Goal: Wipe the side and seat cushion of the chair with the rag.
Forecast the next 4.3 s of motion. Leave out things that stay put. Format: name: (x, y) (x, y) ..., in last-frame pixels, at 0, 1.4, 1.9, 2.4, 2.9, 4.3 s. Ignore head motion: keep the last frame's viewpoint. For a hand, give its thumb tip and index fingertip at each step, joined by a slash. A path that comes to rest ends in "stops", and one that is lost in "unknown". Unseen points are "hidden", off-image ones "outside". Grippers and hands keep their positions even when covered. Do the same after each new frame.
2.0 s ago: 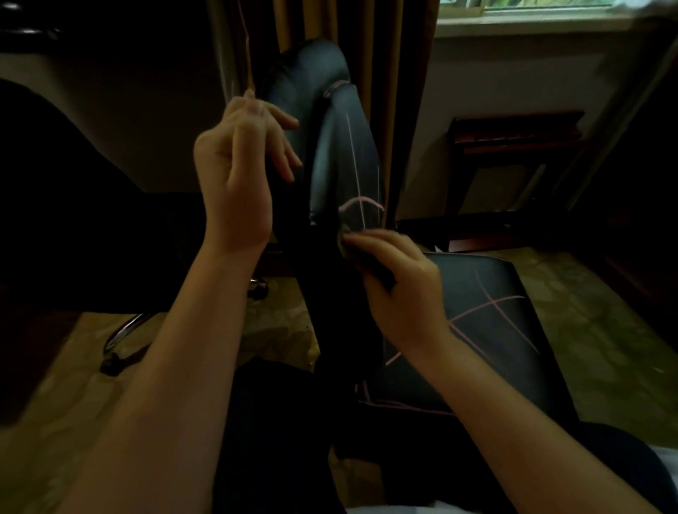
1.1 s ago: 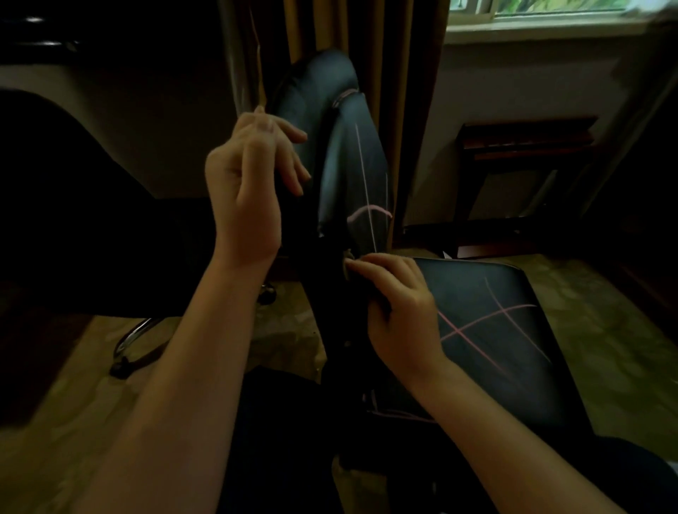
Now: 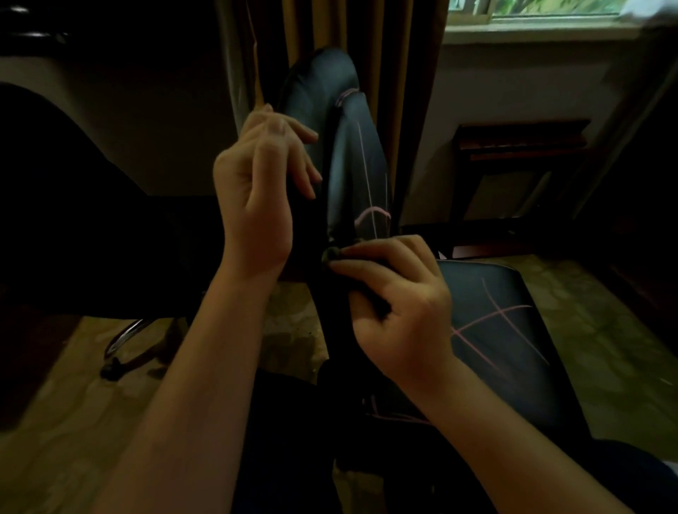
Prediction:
dark green rag: (350, 276) (357, 256) (367, 256) (376, 258) (393, 284) (343, 262)
left hand: (269, 130)/(313, 175) (324, 254)/(313, 263) (331, 255)/(323, 253) (331, 255)/(327, 256) (332, 252)/(332, 260) (327, 258)/(324, 253)
right hand: (357, 267)/(342, 251) (357, 260)/(351, 236) (367, 267)/(358, 240) (371, 267)/(364, 235) (392, 297)/(390, 257) (347, 292)/(343, 243)

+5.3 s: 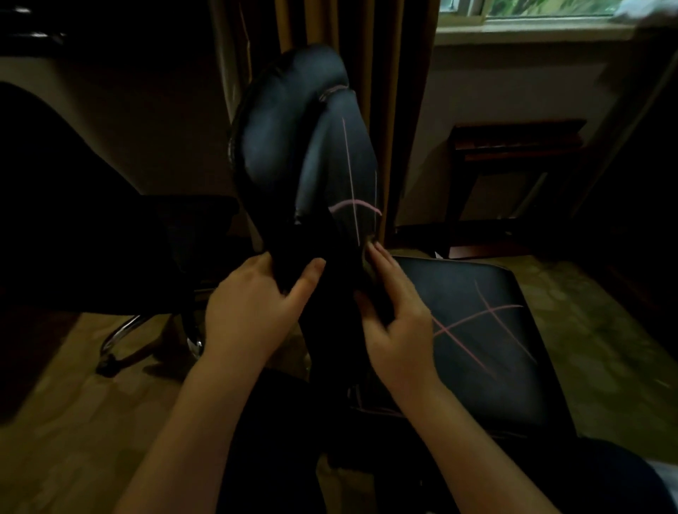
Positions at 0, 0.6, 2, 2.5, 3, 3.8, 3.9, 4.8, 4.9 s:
dark green rag: (372, 276) (364, 277) (380, 268) (392, 340) (382, 334) (399, 316) (385, 297) (370, 310) (386, 339)
left hand: (314, 259)/(294, 276) (309, 265)/(294, 293) (311, 273)/(300, 305) (317, 269)/(310, 297) (320, 270)/(313, 298) (317, 269)/(314, 293) (323, 271)/(319, 291) (339, 341)/(328, 333) (340, 340)/(330, 329)
right hand: (356, 294)/(366, 244) (354, 289)/(361, 249) (365, 277)/(367, 234) (385, 346)/(380, 308) (378, 350)/(372, 308) (396, 329)/(384, 290) (379, 310)/(367, 271) (366, 327)/(369, 293) (375, 344)/(381, 311)

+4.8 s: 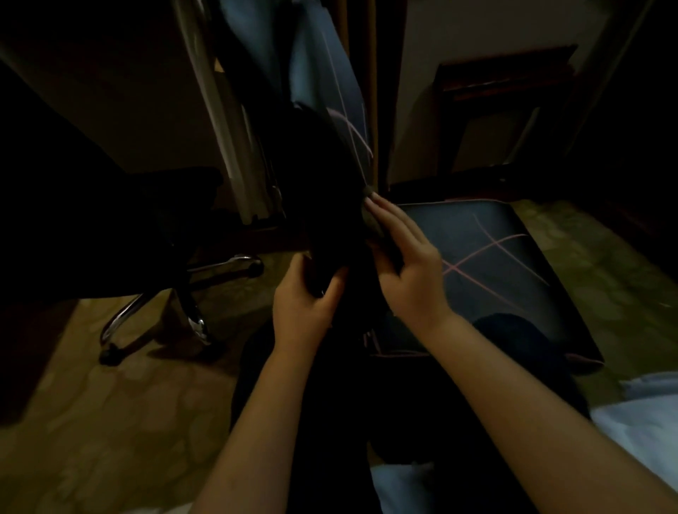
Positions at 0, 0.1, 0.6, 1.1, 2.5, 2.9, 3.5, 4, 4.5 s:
dark green rag: (376, 228) (396, 261) (372, 215) (356, 187) (345, 188) (303, 103) (297, 102) (304, 104) (347, 160)
left hand: (345, 268)/(332, 260) (347, 264)/(333, 255) (341, 269)/(333, 256) (334, 270)/(331, 261) (295, 118)/(241, 102) (258, 63)/(249, 86) (248, 63)/(250, 93) (252, 67)/(254, 95) (254, 66)/(257, 96)
right hand: (373, 248)/(373, 208) (384, 269)/(387, 232) (373, 235)/(369, 195) (358, 213)/(353, 170) (350, 223)/(341, 166) (314, 126)/(290, 75) (311, 132)/(291, 78) (316, 134)/(299, 85) (348, 171)/(336, 135)

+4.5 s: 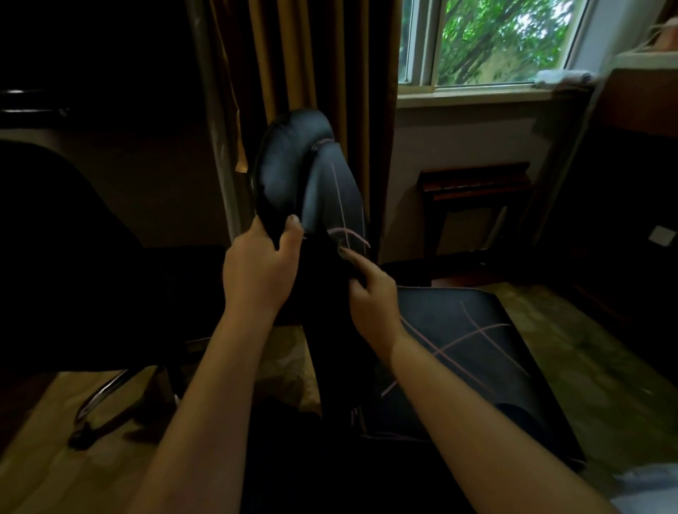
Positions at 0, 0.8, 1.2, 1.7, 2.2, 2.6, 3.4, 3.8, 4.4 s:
dark green rag: (349, 266) (340, 250) (347, 264) (329, 241) (311, 234) (320, 261) (336, 286) (321, 258) (344, 289)
left hand: (290, 213)/(289, 229) (289, 218)/(288, 237) (289, 216)/(288, 236) (289, 215)/(289, 234) (288, 213)/(289, 233) (292, 215)/(291, 231) (292, 221)/(287, 239) (287, 223)/(285, 231) (316, 290)/(307, 285)
right hand: (349, 274)/(341, 247) (340, 270)/(330, 240) (352, 269)/(344, 246) (328, 254)/(326, 226) (311, 251)/(306, 220) (327, 269)/(320, 244) (332, 297)/(332, 269) (320, 268)/(317, 240) (340, 304)/(340, 274)

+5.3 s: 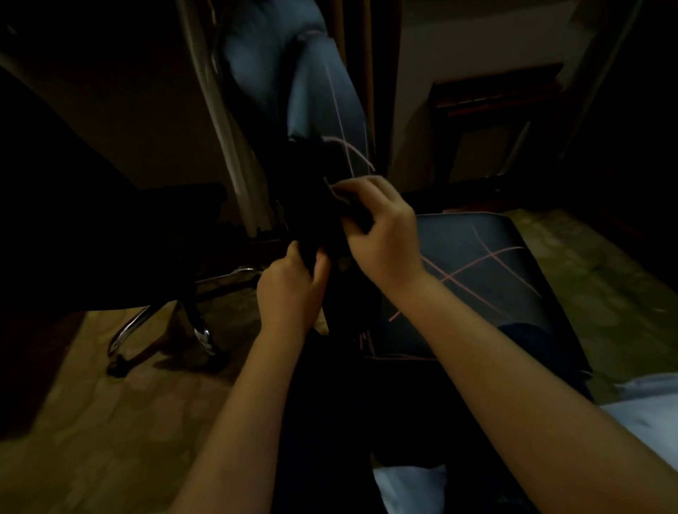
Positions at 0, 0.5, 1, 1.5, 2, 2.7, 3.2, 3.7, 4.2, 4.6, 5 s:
dark green rag: (349, 207) (402, 216) (373, 226) (372, 243) (363, 230) (388, 280) (379, 258) (375, 266) (365, 245) (385, 285) (384, 290)
left hand: (321, 240)/(305, 249) (325, 244)/(309, 246) (326, 244)/(310, 249) (322, 243)/(305, 245) (324, 240)/(306, 247) (323, 246)/(308, 255) (332, 283)/(322, 296) (331, 287)/(319, 322) (330, 287)/(319, 315) (333, 288)/(319, 327) (331, 289)/(318, 328)
right hand: (346, 213)/(343, 189) (382, 215)/(404, 202) (361, 249)/(367, 203) (361, 258)/(369, 237) (352, 242)/(358, 223) (374, 290)/(376, 275) (373, 286)/(372, 251) (370, 287)/(374, 254) (360, 268)/(365, 229) (376, 294)/(377, 258) (376, 304)/(377, 273)

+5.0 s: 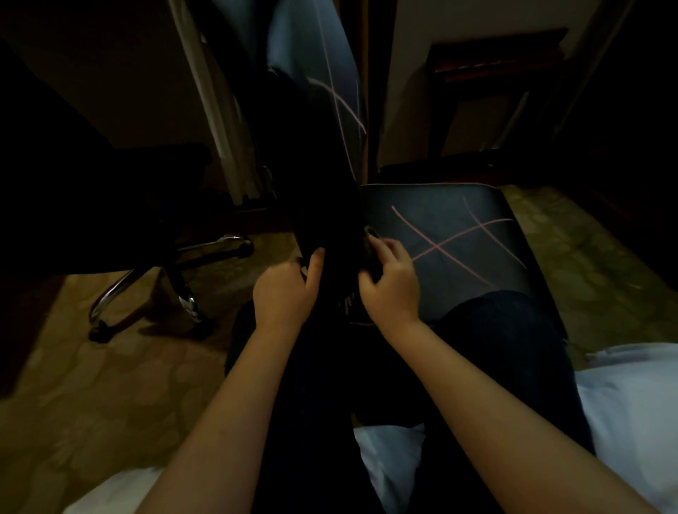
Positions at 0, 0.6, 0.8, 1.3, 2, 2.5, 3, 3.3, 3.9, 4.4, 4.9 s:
dark green rag: (372, 253) (375, 264) (358, 212) (372, 233) (345, 165) (362, 187) (357, 179) (372, 250) (380, 268) (375, 248) (378, 256)
left hand: (317, 251)/(302, 290) (317, 251)/(300, 291) (315, 250)/(305, 286) (315, 251)/(304, 289) (314, 251)/(306, 283) (315, 247)/(303, 287) (315, 248)/(305, 286) (322, 250)/(300, 296) (322, 263)/(305, 304) (323, 268)/(308, 300) (322, 289)/(315, 284)
right hand: (363, 267)/(365, 236) (368, 280)/(369, 247) (357, 226)/(353, 189) (370, 248)/(362, 214) (352, 195)/(340, 155) (363, 209)/(352, 178) (359, 208)/(350, 170) (369, 270)/(369, 231) (372, 270)/(373, 248) (371, 258)/(372, 235) (368, 265)/(372, 255)

